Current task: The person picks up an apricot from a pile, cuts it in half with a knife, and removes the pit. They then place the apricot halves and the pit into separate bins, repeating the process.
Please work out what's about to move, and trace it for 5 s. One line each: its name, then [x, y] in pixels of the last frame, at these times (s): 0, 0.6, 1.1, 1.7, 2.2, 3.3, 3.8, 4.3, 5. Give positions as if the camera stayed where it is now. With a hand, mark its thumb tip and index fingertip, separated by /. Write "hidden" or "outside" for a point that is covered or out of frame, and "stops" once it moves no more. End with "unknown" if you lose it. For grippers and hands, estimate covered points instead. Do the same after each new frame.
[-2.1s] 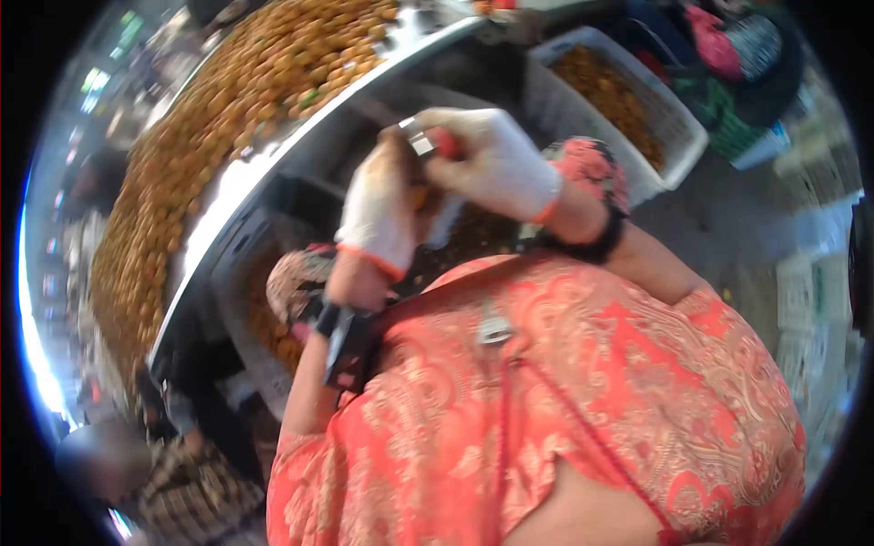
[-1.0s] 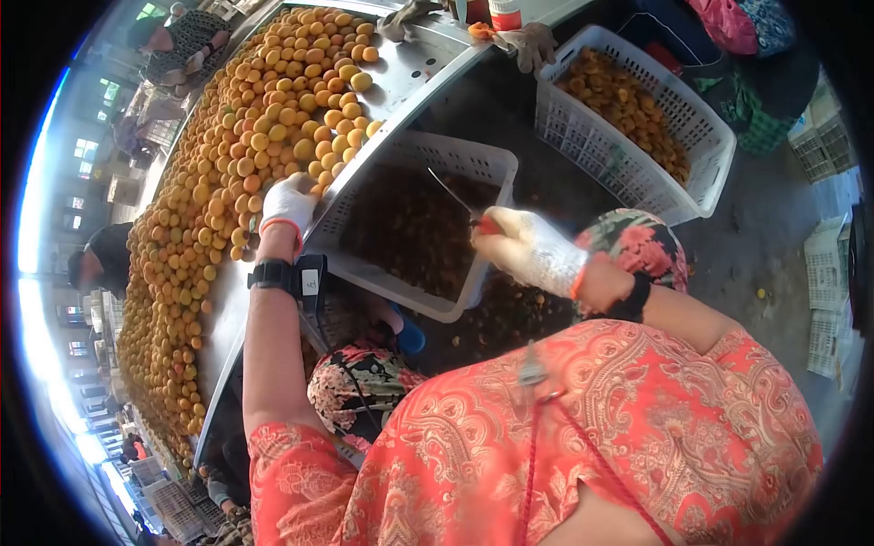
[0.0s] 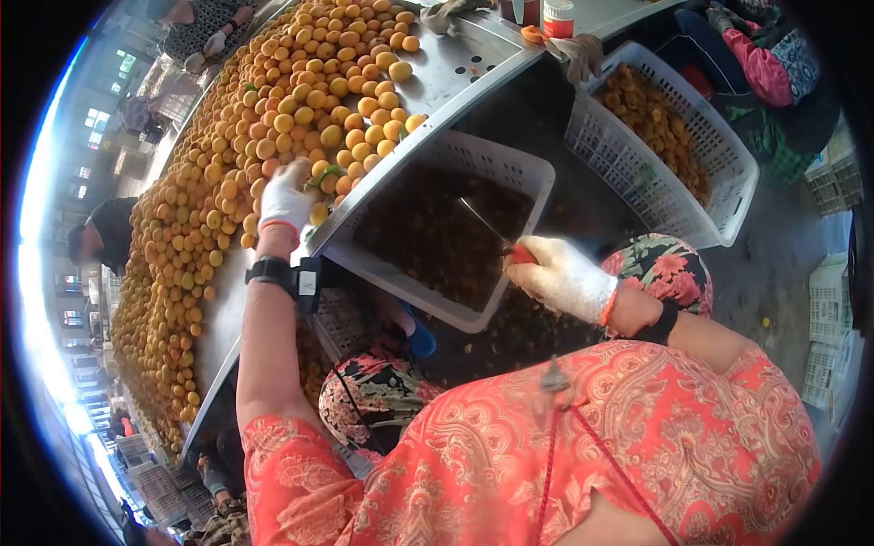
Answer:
red-handled knife: [509, 248] [502, 248] [499, 246] [501, 243] [508, 241] [512, 246] [509, 250] [486, 362] [480, 474]
yellow-orange apricot: hidden hidden hidden hidden hidden hidden [269, 243] [311, 439] [404, 496]
left hand: [306, 186]/[306, 164] [273, 213]/[267, 209] [269, 206]/[271, 197] [280, 197]/[283, 193] [255, 216]/[260, 216] [302, 218]/[300, 216] [281, 263]/[274, 223] [349, 472]/[296, 394] [431, 517]/[396, 454]
right hand: [511, 271]/[517, 273] [503, 268]/[510, 280] [500, 267]/[508, 279] [501, 261]/[508, 275] [510, 268]/[515, 277] [514, 273]/[516, 277] [509, 274]/[516, 279] [496, 389]/[501, 388] [483, 508]/[499, 468]

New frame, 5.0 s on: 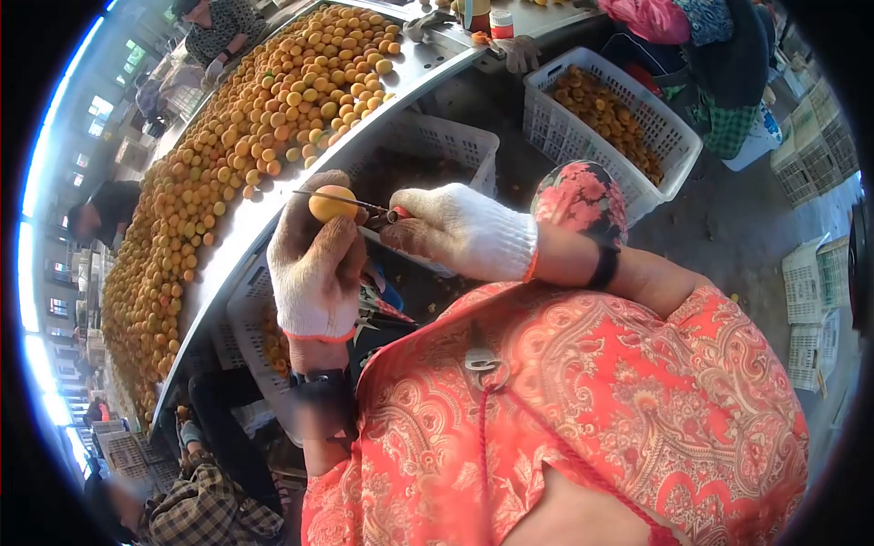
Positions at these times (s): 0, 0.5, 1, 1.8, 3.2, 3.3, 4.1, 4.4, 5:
red-handled knife: [386, 213] [389, 204] [387, 192] [376, 165] [392, 125] [391, 125] [378, 139] [370, 135] [476, 49]
yellow-orange apricot: [332, 205] [336, 193] [352, 179] [379, 158] [412, 165] [413, 167] [388, 185] [373, 209] [397, 203]
left hand: [344, 213]/[335, 178] [352, 203]/[345, 177] [349, 187]/[347, 168] [350, 161]/[377, 160] [402, 179]/[391, 136] [407, 184]/[391, 138] [348, 168]/[378, 170] [343, 179]/[377, 167] [388, 169]/[412, 183]
right hand: [385, 239]/[406, 237] [384, 229]/[404, 226] [393, 221]/[407, 217] [407, 201]/[410, 193] [392, 147]/[412, 149] [387, 148]/[409, 149] [376, 159]/[400, 156] [353, 169]/[375, 158] [426, 46]/[418, 82]

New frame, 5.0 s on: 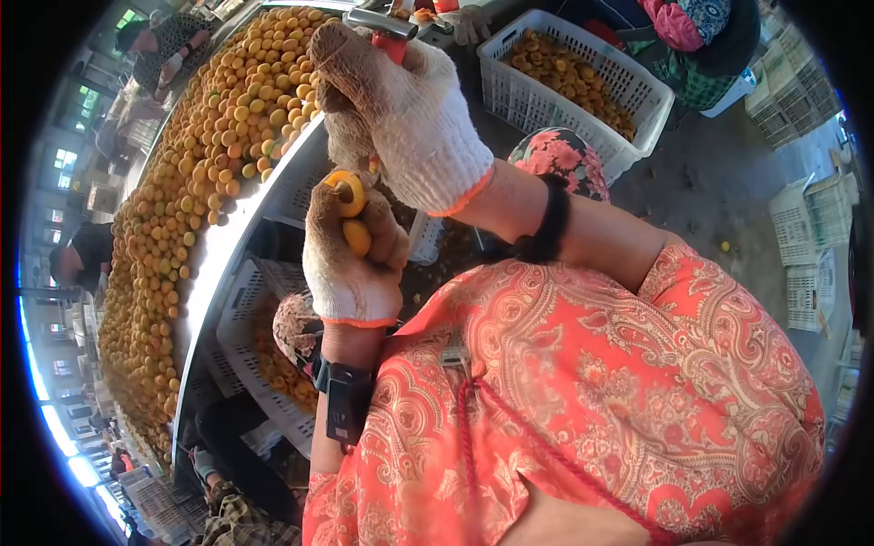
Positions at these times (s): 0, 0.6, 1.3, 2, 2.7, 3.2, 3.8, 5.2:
red-handled knife: [385, 27] [366, 62] [409, 64] [360, 80] [390, 84] [428, 83] [386, 101] [330, 200]
yellow-orange apricot: [350, 210] [365, 224] [388, 209] [348, 232] [226, 353] [261, 359] hidden hidden
left hand: [325, 181]/[354, 192] [363, 176]/[365, 192] [352, 191]/[370, 186] [333, 206]/[346, 218] [208, 335]/[218, 345] [180, 327]/[171, 333] [270, 166]/[263, 173] [274, 180]/[270, 151]
right hand: [321, 39]/[325, 82] [285, 103]/[315, 117] [368, 62]/[389, 99] [316, 88]/[326, 122] [359, 90]/[361, 100] [402, 79]/[402, 100] [373, 112]/[382, 126] [331, 226]/[350, 221]

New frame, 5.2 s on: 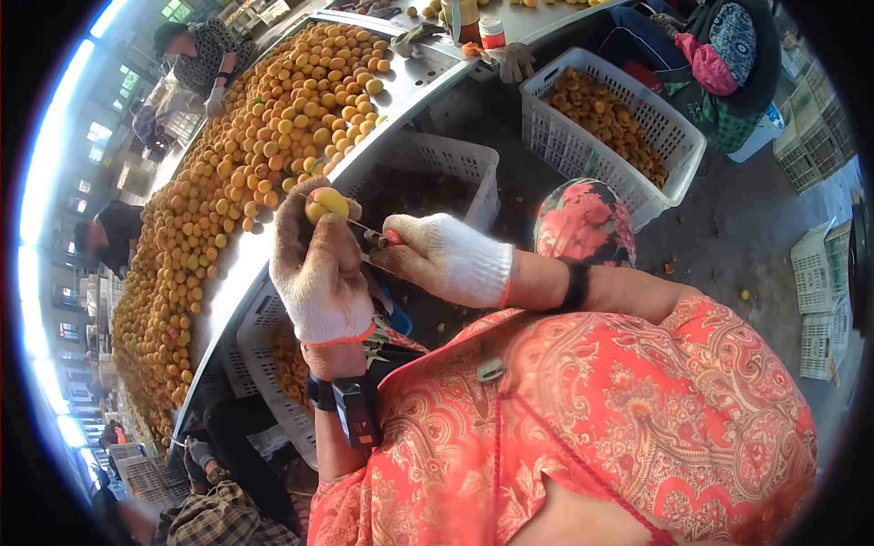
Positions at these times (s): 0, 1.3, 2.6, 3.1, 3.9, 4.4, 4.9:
red-handled knife: [378, 238] [398, 223] [439, 173] [594, 188] [361, 223] [406, 193] [415, 192]
yellow-green apricot: [326, 206] [332, 211] hidden hidden [382, 286] [257, 355] hidden
left hand: [329, 215]/[325, 185] [298, 211]/[330, 200] [382, 223]/[404, 210] [564, 179]/[578, 174] [351, 259]/[386, 282] [220, 330]/[216, 340] [280, 204]/[271, 190]
right hand: [378, 263]/[395, 258] [391, 252]/[407, 248] [427, 202]/[446, 180] [572, 226]/[584, 213] [362, 258]/[372, 248] [405, 215]/[415, 204] [413, 210]/[422, 207]

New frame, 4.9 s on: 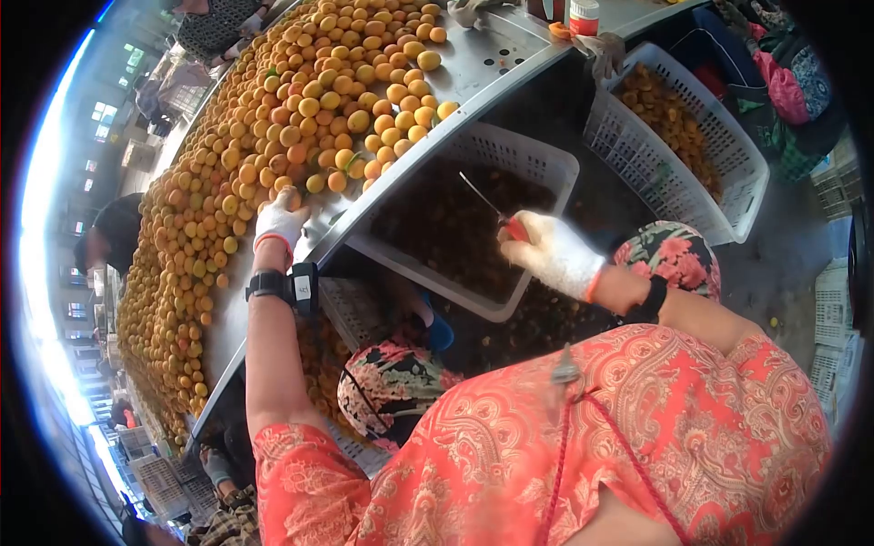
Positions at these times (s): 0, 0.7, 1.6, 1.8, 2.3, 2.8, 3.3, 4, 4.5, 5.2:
red-handled knife: [504, 221] [507, 234] [510, 222] [500, 282] [521, 362] [532, 388] [532, 362] [520, 331] [507, 309] [518, 284]
deep orange apricot: [315, 183] [304, 199] [334, 204] [396, 275] [452, 351] [469, 397] [470, 332] [477, 296] [460, 276] [501, 313]
left hand: [305, 211]/[293, 191] [317, 223]/[306, 192] [343, 223]/[335, 180] [404, 312]/[381, 229] [477, 384]/[442, 317] [495, 430]/[453, 379] [420, 381]/[490, 292] [463, 326]/[482, 275] [423, 295]/[469, 266] [461, 305]/[520, 300]
right hand: [504, 247]/[511, 239] [509, 262]/[513, 253] [514, 250]/[514, 249] [508, 318]/[509, 301] [528, 388]/[533, 380] [528, 426]/[539, 408] [535, 396]/[531, 356] [523, 368]/[528, 337] [508, 346]/[516, 319] [521, 332]/[510, 315]

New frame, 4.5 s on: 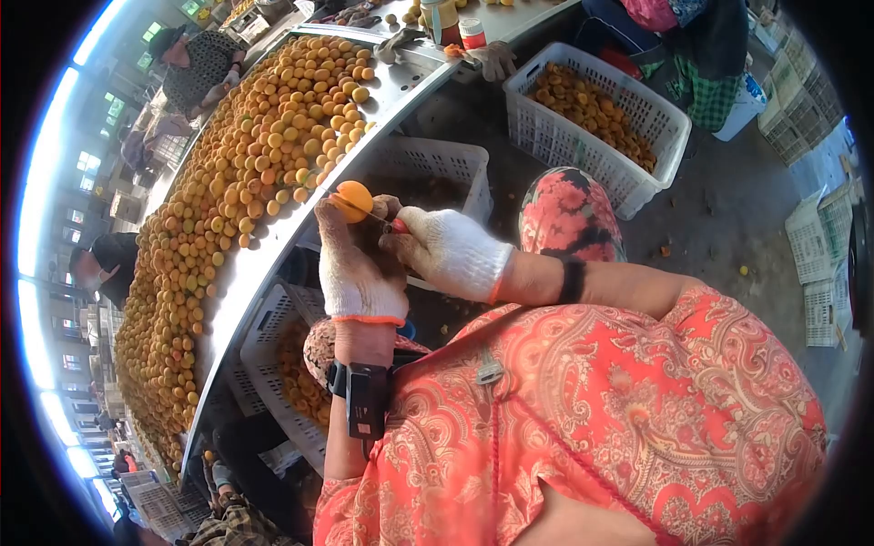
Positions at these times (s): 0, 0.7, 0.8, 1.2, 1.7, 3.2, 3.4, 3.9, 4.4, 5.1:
red-handled knife: [388, 222] [379, 192] [378, 187] [371, 170] [385, 221] hidden hidden hidden [492, 272] [351, 263]
deep orange apricot: [351, 201] [388, 229] [388, 231] [376, 224] hidden [327, 262] [320, 266] [310, 291] [326, 261] hidden
left hand: [320, 202]/[355, 193] [351, 217]/[402, 221] [349, 211]/[394, 224] [354, 196]/[370, 208] [389, 232]/[397, 255] [321, 253]/[334, 275] [312, 257]/[328, 280] [292, 281]/[319, 303] [307, 262]/[328, 263] [198, 376]/[201, 366]
right hand: [388, 244]/[403, 236] [387, 224]/[386, 221] [385, 219]/[388, 216] [370, 206]/[377, 187] [394, 253]/[388, 232] [534, 298]/[527, 294] [542, 276]/[538, 272] [529, 257]/[528, 253] [517, 276]/[509, 272] [374, 291]/[361, 288]

